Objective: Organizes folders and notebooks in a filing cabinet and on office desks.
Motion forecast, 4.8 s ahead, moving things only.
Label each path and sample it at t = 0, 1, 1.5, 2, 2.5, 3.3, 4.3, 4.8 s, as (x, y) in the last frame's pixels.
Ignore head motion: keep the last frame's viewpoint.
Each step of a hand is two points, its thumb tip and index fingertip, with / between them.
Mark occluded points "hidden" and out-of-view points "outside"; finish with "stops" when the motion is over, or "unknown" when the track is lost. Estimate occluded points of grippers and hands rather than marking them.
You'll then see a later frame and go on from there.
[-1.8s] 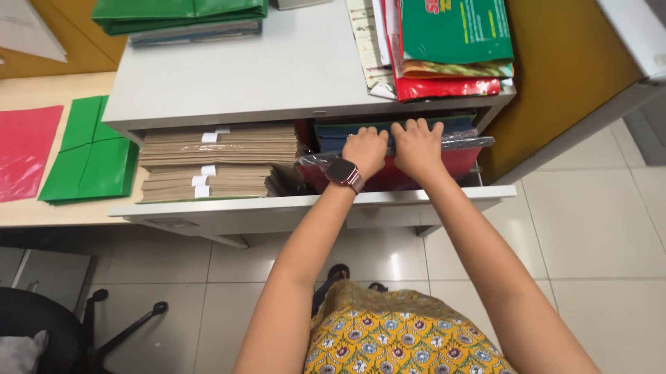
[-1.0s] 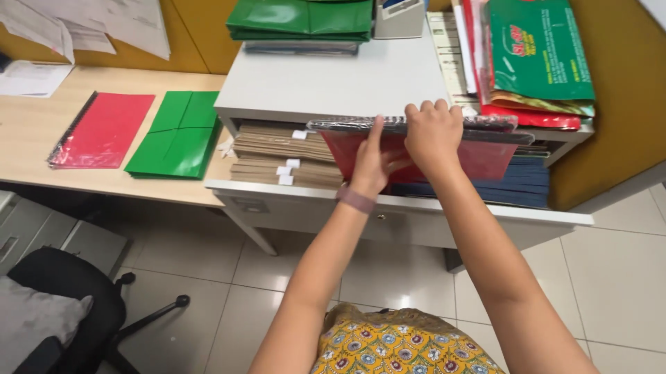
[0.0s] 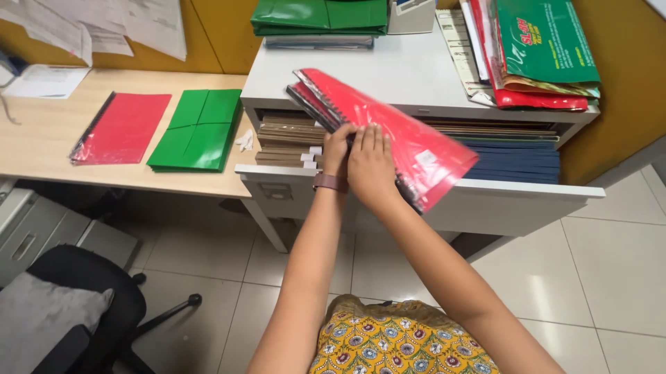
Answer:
plastic-wrapped red spiral notebooks: (383, 137) (315, 183) (190, 188) (78, 173) (100, 125) (87, 104) (121, 122) (184, 94)
left hand: (351, 127)/(354, 127) (268, 190)/(265, 183) (155, 215)/(152, 202) (75, 199)/(69, 182) (93, 146)/(71, 137) (116, 100)/(125, 109) (132, 138)/(126, 129) (168, 133)/(166, 105)
right hand: (358, 155)/(367, 126) (333, 160)/(352, 146) (232, 165)/(236, 150) (149, 160)/(157, 163) (166, 134)/(172, 127) (96, 110)/(108, 102) (157, 140)/(174, 132) (171, 127)/(188, 110)

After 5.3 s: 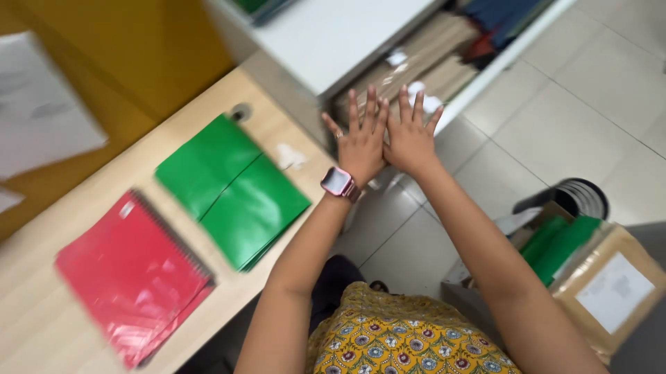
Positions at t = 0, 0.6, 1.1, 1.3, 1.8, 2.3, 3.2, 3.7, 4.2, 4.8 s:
left hand: (385, 145)/(384, 100) (478, 42)/(485, 8) (492, 54)/(494, 11) (489, 46)/(493, 14) (492, 26)/(494, 21) (492, 26)/(484, 11) (512, 27)/(479, 18) (518, 24)/(479, 17) (519, 32)/(483, 19) (485, 21)/(477, 15)
right hand: (379, 138)/(383, 99) (477, 45)/(491, 10) (499, 23)/outside (505, 16)/outside (512, 8)/outside (516, 7)/outside (520, 21)/(503, 2) (521, 20)/outside (514, 21)/(494, 8) (504, 17)/(491, 5)

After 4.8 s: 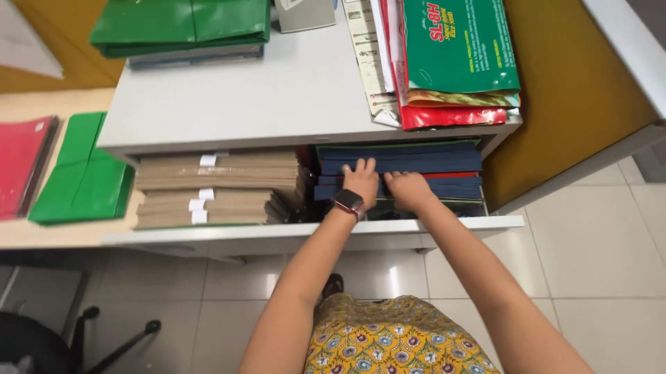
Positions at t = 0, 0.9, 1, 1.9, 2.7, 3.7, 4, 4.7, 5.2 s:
orange folders with navy spines: hidden (400, 182) (401, 180) (400, 183) (380, 194) (229, 193) (187, 181) (231, 106) (234, 101)
left hand: (372, 190)/(371, 179) (370, 187)/(349, 185) (370, 185)/(349, 182) (380, 183)/(377, 182) (349, 173)/(365, 187) (171, 225)/(180, 207) (149, 210)/(153, 200) (232, 136)/(241, 154) (235, 143)/(228, 131)
right hand: (400, 199)/(392, 180) (386, 187)/(389, 175) (385, 189)/(389, 175) (402, 185)/(397, 181) (365, 194)/(365, 189) (247, 204)/(246, 172) (201, 199)/(210, 169) (268, 143)/(252, 126) (272, 142)/(258, 122)

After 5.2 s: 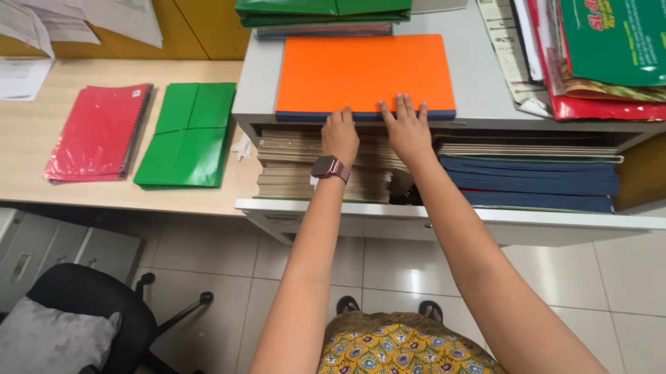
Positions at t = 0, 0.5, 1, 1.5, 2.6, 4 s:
orange folders with navy spines: hidden (520, 177) (515, 174) (516, 159) (522, 184) (430, 151)
left hand: (356, 121)/(350, 108) (455, 176)/(459, 177) (481, 172)/(475, 174) (470, 172)/(478, 157) (467, 177)/(473, 168) (370, 171)/(385, 163)
right hand: (395, 123)/(382, 101) (482, 172)/(481, 172) (509, 187)/(506, 178) (510, 171)/(511, 169) (529, 184)/(519, 173) (475, 165)/(463, 156)

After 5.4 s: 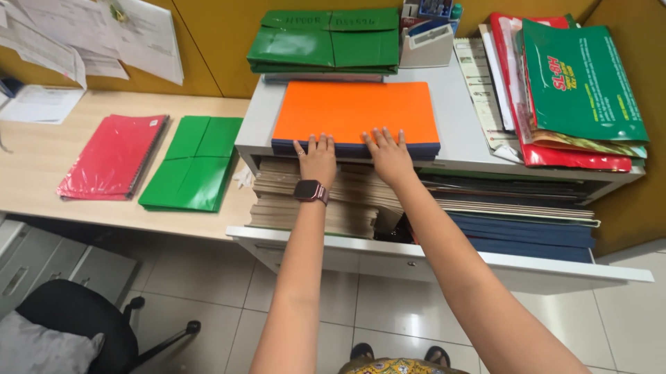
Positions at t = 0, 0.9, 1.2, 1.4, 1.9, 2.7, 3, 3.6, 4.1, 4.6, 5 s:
orange folders with navy spines: hidden (497, 227) (497, 225) (498, 217) (496, 202) (495, 214) (494, 217) (508, 228) (509, 228) (483, 203) (385, 148)
left hand: (329, 152)/(331, 137) (464, 227)/(469, 225) (453, 220)/(458, 211) (458, 215)/(461, 208) (458, 203)/(464, 188) (461, 206)/(464, 202) (455, 211)/(464, 200) (461, 213)/(463, 203) (478, 225)/(488, 209) (452, 216)/(467, 206) (355, 153)/(367, 141)
right hand: (375, 157)/(364, 136) (501, 231)/(489, 223) (501, 226)/(488, 213) (501, 224)/(490, 205) (497, 222)/(496, 189) (499, 212)/(496, 205) (506, 221)/(496, 205) (527, 224)/(515, 208) (535, 235)/(523, 214) (517, 215)/(509, 202) (410, 153)/(400, 145)

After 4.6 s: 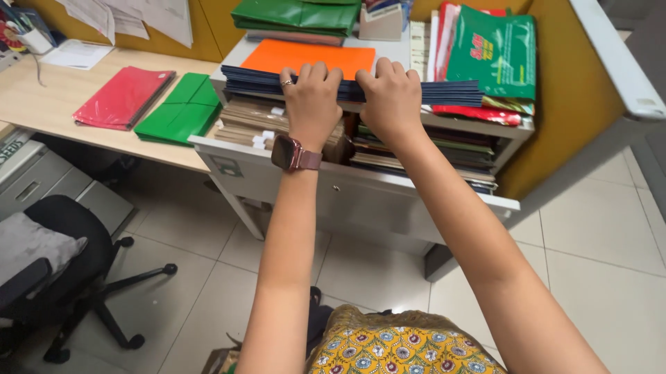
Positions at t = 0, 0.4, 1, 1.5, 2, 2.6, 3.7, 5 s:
orange folders with navy spines: (352, 89) (301, 58) (307, 57) stops
orange folders with navy spines: hidden hidden (417, 183) (417, 183) (417, 183) (417, 183) (421, 169) (421, 166)
left hand: (326, 94)/(335, 84) (277, 58)/(284, 46) (297, 80)/(299, 66) (305, 98)/(297, 70) (376, 129)/(378, 115) (399, 175)/(400, 167) (405, 161)/(400, 159) (396, 161)/(403, 153)
right hand: (374, 99)/(363, 83) (318, 63)/(308, 52) (319, 88)/(308, 70) (301, 100)/(305, 71) (385, 130)/(387, 124) (426, 178)/(422, 179) (425, 171)/(430, 159) (434, 169)/(430, 160)

